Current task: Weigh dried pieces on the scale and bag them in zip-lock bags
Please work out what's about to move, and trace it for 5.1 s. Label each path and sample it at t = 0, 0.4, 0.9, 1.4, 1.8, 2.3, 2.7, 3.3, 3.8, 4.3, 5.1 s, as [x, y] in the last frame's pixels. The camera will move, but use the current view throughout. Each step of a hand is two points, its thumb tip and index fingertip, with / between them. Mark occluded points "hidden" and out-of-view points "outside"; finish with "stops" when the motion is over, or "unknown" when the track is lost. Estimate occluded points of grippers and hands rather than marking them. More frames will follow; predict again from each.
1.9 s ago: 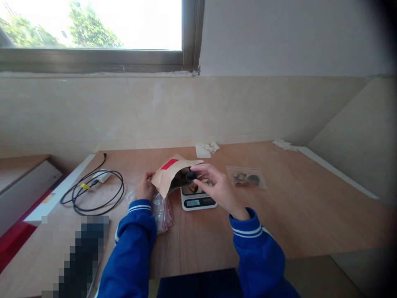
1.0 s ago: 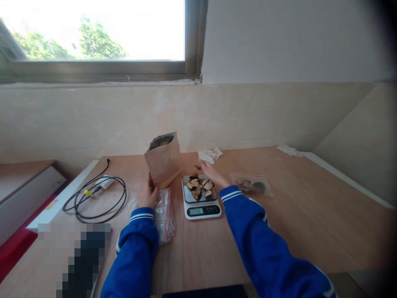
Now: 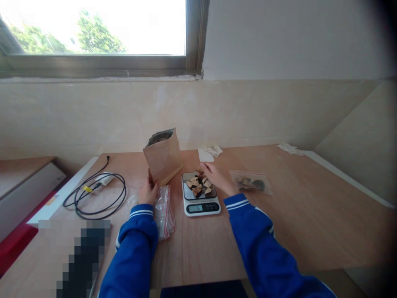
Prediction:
brown dried slice with dark rim: [197, 191] [191, 196] [182, 202] [176, 198] [176, 198] [174, 199] [174, 207] [240, 203] [253, 207] stops
left hand: [157, 182]/[153, 174] [158, 182]/[152, 173] [158, 182]/[153, 174] [158, 182]/[153, 174] [158, 182]/[153, 174] [158, 182]/[153, 175] [158, 182]/[154, 176] [142, 183]/[142, 181] [171, 195]/[178, 192] [195, 202]/[202, 196] [161, 172]/[148, 163]
right hand: [202, 164]/[202, 172] [192, 187]/[191, 190] [185, 200]/[183, 204] [198, 192]/[196, 192] [199, 193]/[196, 195] [177, 205]/[173, 198] [177, 211]/[174, 210] [246, 208]/[243, 203] [258, 216]/[252, 210] [257, 217]/[251, 211] [242, 214]/[234, 203]

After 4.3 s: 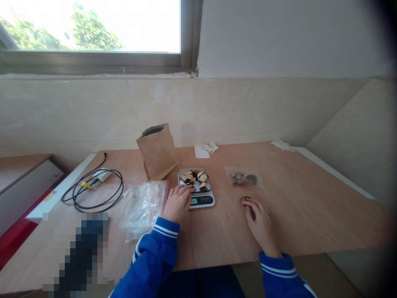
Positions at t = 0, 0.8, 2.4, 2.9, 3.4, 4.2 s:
brown paper pouch with red label: [158, 152] [157, 153] [174, 174] [173, 172] [161, 156] [155, 153]
left hand: [190, 196]/[196, 190] [157, 168]/[145, 159] [157, 176]/[157, 168] [156, 175]/[156, 167] [155, 173]/[146, 164] [155, 172]/[143, 163]
right hand: [249, 209]/[243, 204] [234, 206]/[227, 196] unknown

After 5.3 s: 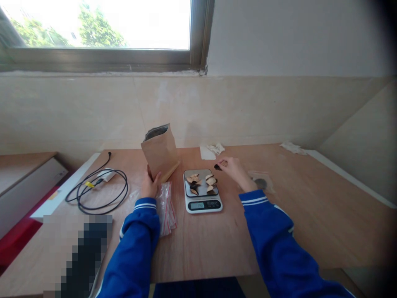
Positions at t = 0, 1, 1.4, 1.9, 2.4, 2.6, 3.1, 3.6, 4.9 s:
brown dried slice with dark rim: hidden hidden [257, 207] [212, 192] [203, 189] stops
black and tan dried slice: [218, 166] [237, 194] stops
orange-brown dried slice: hidden hidden hidden hidden hidden hidden [262, 211] [262, 214] [254, 209]
left hand: [161, 173]/[149, 164] [162, 175]/[148, 162] [162, 175]/[148, 163] [162, 175]/[150, 163] [163, 175]/[149, 163] [163, 176]/[150, 163] [156, 176]/[144, 164] [146, 178]/[144, 174] unknown
right hand: [220, 165]/[218, 165] [249, 200]/[254, 200] [254, 209]/[259, 204] [212, 197]/[211, 189] [206, 190]/[202, 183] [213, 185]/[212, 184] [263, 214]/[255, 210] [255, 210]/[258, 205] [250, 210]/[250, 203]

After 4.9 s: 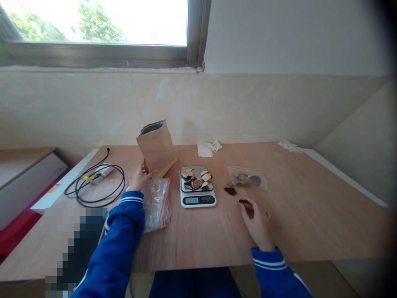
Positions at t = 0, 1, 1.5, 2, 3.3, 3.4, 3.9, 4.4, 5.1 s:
brown paper pouch with red label: hidden [176, 179] [175, 177] [175, 178] [164, 155] stops
brown dried slice with dark rim: [197, 184] [197, 184] [197, 184] [197, 184] [197, 184] [197, 184] [197, 184] [197, 187] [212, 191]
orange-brown dried slice: [247, 204] [239, 198] stops
pale dried slices with dark edges: hidden hidden hidden hidden [224, 187] [223, 186] [208, 185] [207, 183] [207, 179]
right hand: [242, 206]/[244, 199] [177, 190]/[170, 183] unknown

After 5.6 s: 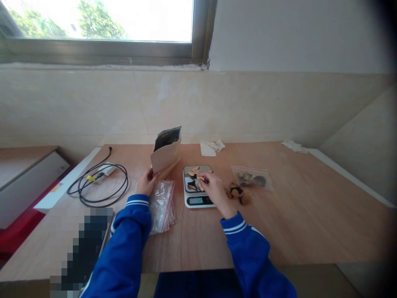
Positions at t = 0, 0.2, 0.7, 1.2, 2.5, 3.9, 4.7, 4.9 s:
brown paper pouch with red label: [166, 153] [166, 153] [164, 151] [162, 151] [158, 149] stops
clear zip-lock bag with red seal: hidden hidden hidden hidden [152, 204] [175, 191] [179, 193] [180, 193]
batch of tan and black dried slices: [195, 179] [195, 179] [195, 179] [195, 179] [195, 179] [195, 179] [195, 179] [203, 177]
left hand: [159, 173]/[156, 169] [159, 173]/[156, 169] [158, 174]/[151, 163] [156, 174]/[150, 164] [163, 205]/[169, 199] [167, 193]/[165, 178] [169, 194]/[165, 187] [169, 195]/[166, 188]
right hand: [200, 179]/[197, 178] [203, 178]/[200, 176] [223, 193]/[222, 184] [225, 193]/[225, 187] [198, 211]/[192, 210] [214, 188]/[208, 185] [203, 192]/[197, 187] [204, 192]/[197, 190]

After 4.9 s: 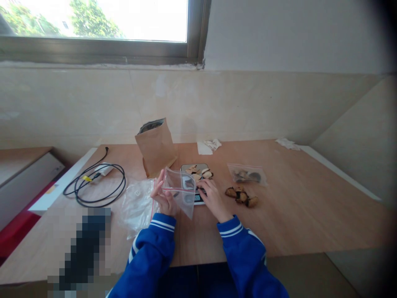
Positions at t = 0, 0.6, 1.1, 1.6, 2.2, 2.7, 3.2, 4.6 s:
batch of tan and black dried slices: [200, 174] [197, 169] [199, 172] [195, 172] [195, 172] [195, 165] [179, 196] [180, 195]
right hand: [201, 189]/[195, 188] [208, 166]/[206, 160] [195, 184]/[188, 179] [199, 173]/[196, 166] [194, 178]/[190, 170] [197, 167]/[196, 165] [203, 171]/[199, 166] [186, 189]/[189, 179]

